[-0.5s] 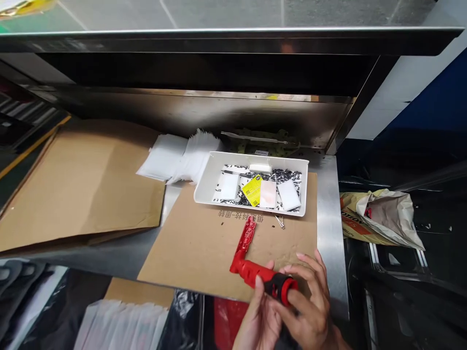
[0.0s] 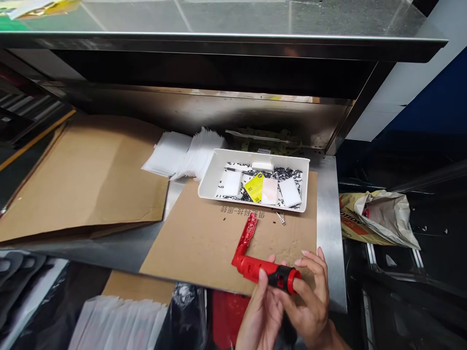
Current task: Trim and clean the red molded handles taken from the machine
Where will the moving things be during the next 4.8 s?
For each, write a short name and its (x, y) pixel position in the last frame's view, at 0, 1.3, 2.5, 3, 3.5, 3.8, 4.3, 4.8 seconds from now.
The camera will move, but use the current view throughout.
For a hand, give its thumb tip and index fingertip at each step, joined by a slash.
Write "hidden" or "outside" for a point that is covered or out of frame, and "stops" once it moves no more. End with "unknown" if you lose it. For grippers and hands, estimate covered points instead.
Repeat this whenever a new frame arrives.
red and black molded handle: (269, 273) outside outside hidden hidden hidden hidden hidden
small metal nippers: (281, 218) (287, 252) hidden hidden hidden hidden hidden hidden
left hand: (268, 273)/(272, 257) outside/(200, 340) unknown
right hand: (282, 285)/(286, 286) (287, 245)/(293, 229) unknown

